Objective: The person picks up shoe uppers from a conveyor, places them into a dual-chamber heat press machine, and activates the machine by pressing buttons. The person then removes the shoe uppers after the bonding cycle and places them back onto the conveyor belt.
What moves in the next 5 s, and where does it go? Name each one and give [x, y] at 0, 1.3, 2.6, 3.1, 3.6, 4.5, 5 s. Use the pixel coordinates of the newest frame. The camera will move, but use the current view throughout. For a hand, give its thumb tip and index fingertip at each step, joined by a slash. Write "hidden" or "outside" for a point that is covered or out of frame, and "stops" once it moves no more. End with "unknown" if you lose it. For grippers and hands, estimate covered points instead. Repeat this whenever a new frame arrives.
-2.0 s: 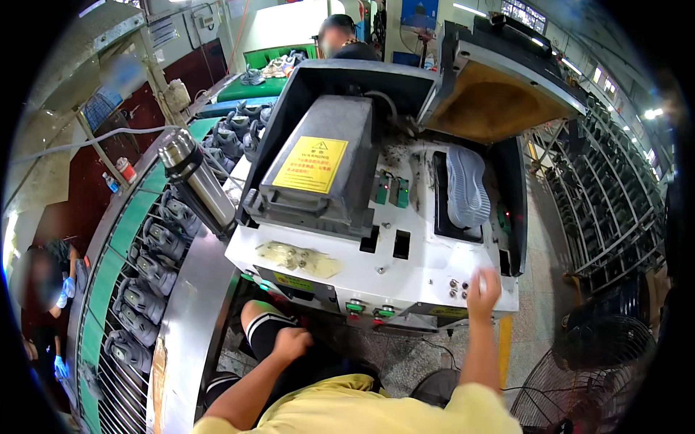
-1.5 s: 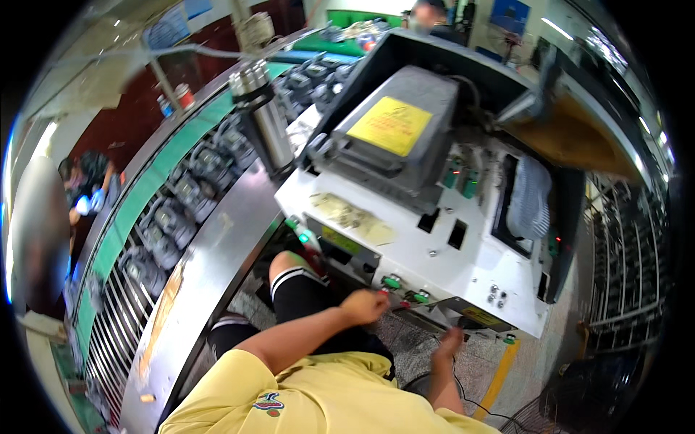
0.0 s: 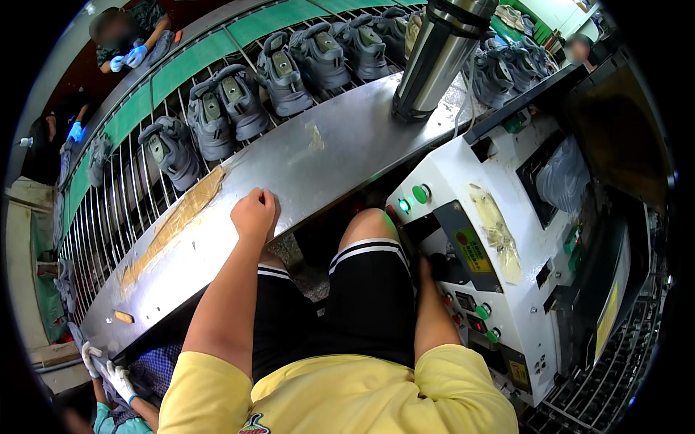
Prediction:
grey sneaker: [563, 176] [563, 176] [564, 182] [564, 207] [149, 270] [149, 169] [147, 161]
left hand: [266, 192]/[262, 200] [270, 191]/[266, 202] [277, 193]/[275, 200] [308, 239]/[309, 242] [158, 296]/[151, 276] [175, 184]/[154, 195] [168, 180]/[145, 184]
right hand: [418, 253]/[411, 258] [430, 240]/[429, 239] [578, 158]/[597, 172] [567, 229]/[581, 220] [248, 256]/[228, 219] [430, 180]/[430, 172] [426, 175]/[425, 170]

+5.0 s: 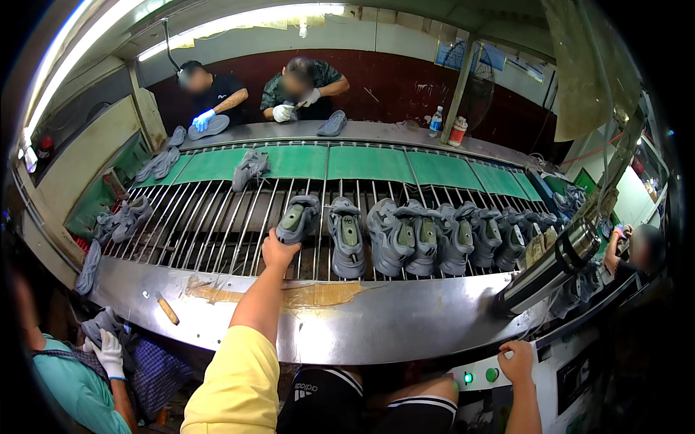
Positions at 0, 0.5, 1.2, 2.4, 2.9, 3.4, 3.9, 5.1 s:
grey sneaker: [298, 219] [288, 226] [297, 234] stops
grey sneaker: hidden hidden hidden hidden [384, 394] [206, 326] [241, 250] [268, 229]
left hand: [299, 247]/[276, 232] [297, 256]/[270, 244] [295, 313]/[291, 301] [304, 334]/[301, 336] [326, 408]/[338, 380] [212, 343]/[190, 330] [239, 253]/[221, 248] [224, 292]/[212, 280]
right hand: [503, 355]/[504, 351] [500, 354]/[501, 351] [524, 428]/[536, 420] unknown

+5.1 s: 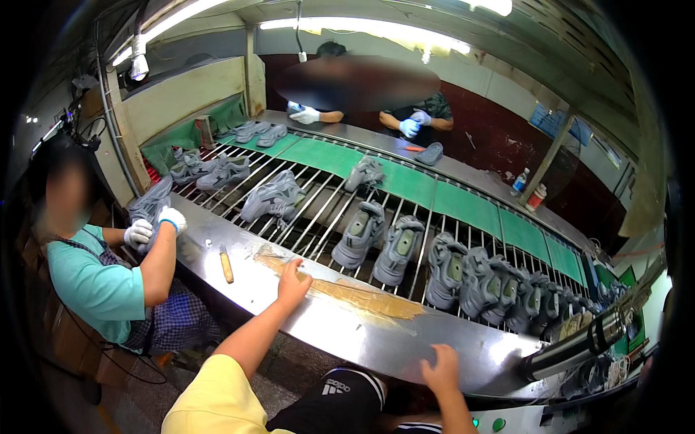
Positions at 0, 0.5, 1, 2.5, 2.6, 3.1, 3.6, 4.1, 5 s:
left hand: [309, 277]/[301, 262] [255, 219]/[232, 200] [253, 224]/[252, 219] outside [448, 387]/[446, 388] [365, 327]/[365, 329] outside outside [244, 232]/[239, 219]
right hand: [426, 365]/[436, 350] [337, 327]/[345, 311] [334, 323]/[343, 308] unknown

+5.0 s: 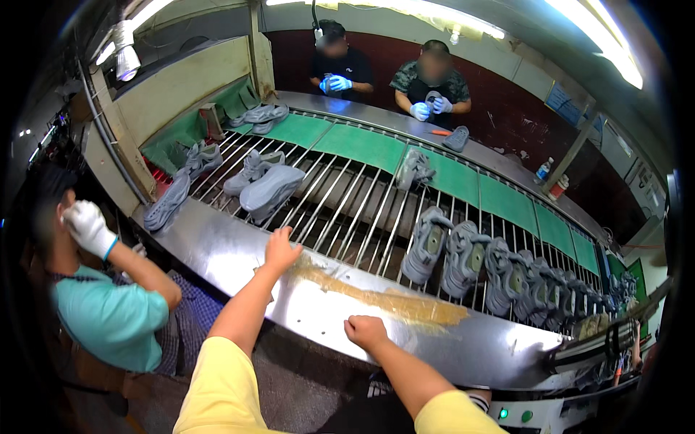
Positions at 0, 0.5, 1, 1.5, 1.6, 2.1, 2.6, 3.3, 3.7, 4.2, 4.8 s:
grey sneaker: [271, 191] [278, 187] [300, 220] [433, 373] [481, 379] outside outside outside outside outside hidden
left hand: [296, 244]/[288, 229] [274, 200]/[262, 180] [278, 234]/[266, 210] [412, 374]/[428, 381] [459, 384]/[468, 394] [455, 373]/[452, 376] [421, 343]/[416, 345] [438, 351]/[435, 351] [515, 412]/[510, 412] [445, 337]/[436, 336] [419, 326]/[409, 328]
right hand: [351, 320]/[358, 324] [343, 326]/[351, 331] [336, 313]/[341, 315] [438, 386]/[430, 361] [477, 396]/[469, 378] outside unknown

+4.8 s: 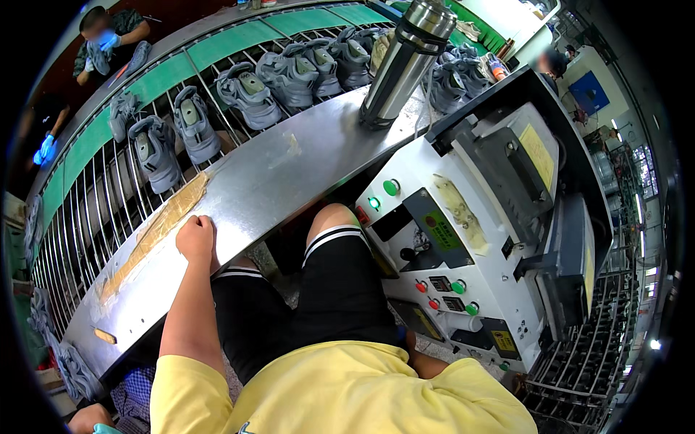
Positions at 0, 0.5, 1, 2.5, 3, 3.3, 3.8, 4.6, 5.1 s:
small toothpick container: hidden hidden hidden hidden hidden hidden hidden [361, 268] [293, 286]
left hand: [201, 217]/[201, 226] [199, 220]/[198, 230] [197, 220]/[196, 229] [192, 223]/[190, 231] [192, 224]/[191, 234] [192, 227]/[192, 237] [190, 229]/[190, 240] [243, 247]/[241, 246] [298, 286]/[289, 284]
right hand: [386, 324]/[385, 325] [392, 330]/[392, 331] [394, 328]/[393, 330] [426, 305]/[426, 302] [403, 245]/[415, 239] [417, 246]/[421, 245] [425, 240]/[431, 234] [374, 280]/[371, 272] [298, 288]/[303, 281]

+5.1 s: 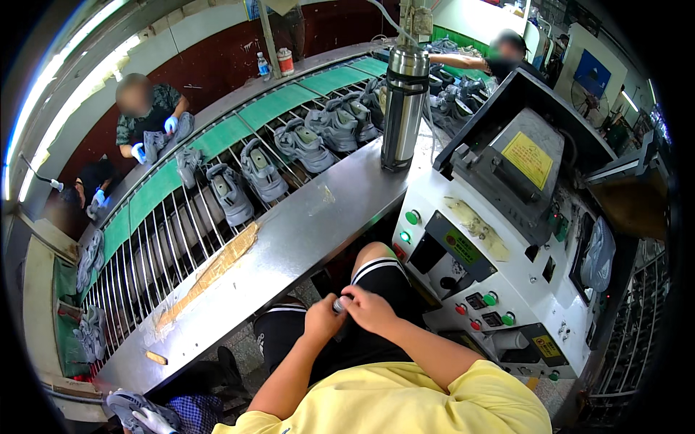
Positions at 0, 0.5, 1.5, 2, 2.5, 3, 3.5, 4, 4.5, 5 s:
small toothpick container: [340, 305] [339, 308] [336, 315] [338, 316] [347, 317] [346, 312] [344, 306] [343, 299] [336, 303] [329, 313]
left hand: [344, 306]/[337, 305] [335, 329]/[328, 331] [348, 326]/[342, 327] [348, 325]/[334, 323] [338, 319]/[328, 316] [334, 313]/[329, 309] [338, 313]/[334, 307] [350, 307]/[347, 289] [341, 306]/[336, 299] [338, 313]/[333, 306]
right hand: [343, 303]/[348, 299] [326, 319]/[324, 316] [347, 314]/[343, 310] [338, 311]/[337, 315] [337, 311]/[337, 311] [336, 307]/[334, 309] [339, 306]/[340, 308] [351, 300]/[355, 293] [469, 429]/[467, 410] [306, 317]/[296, 329]

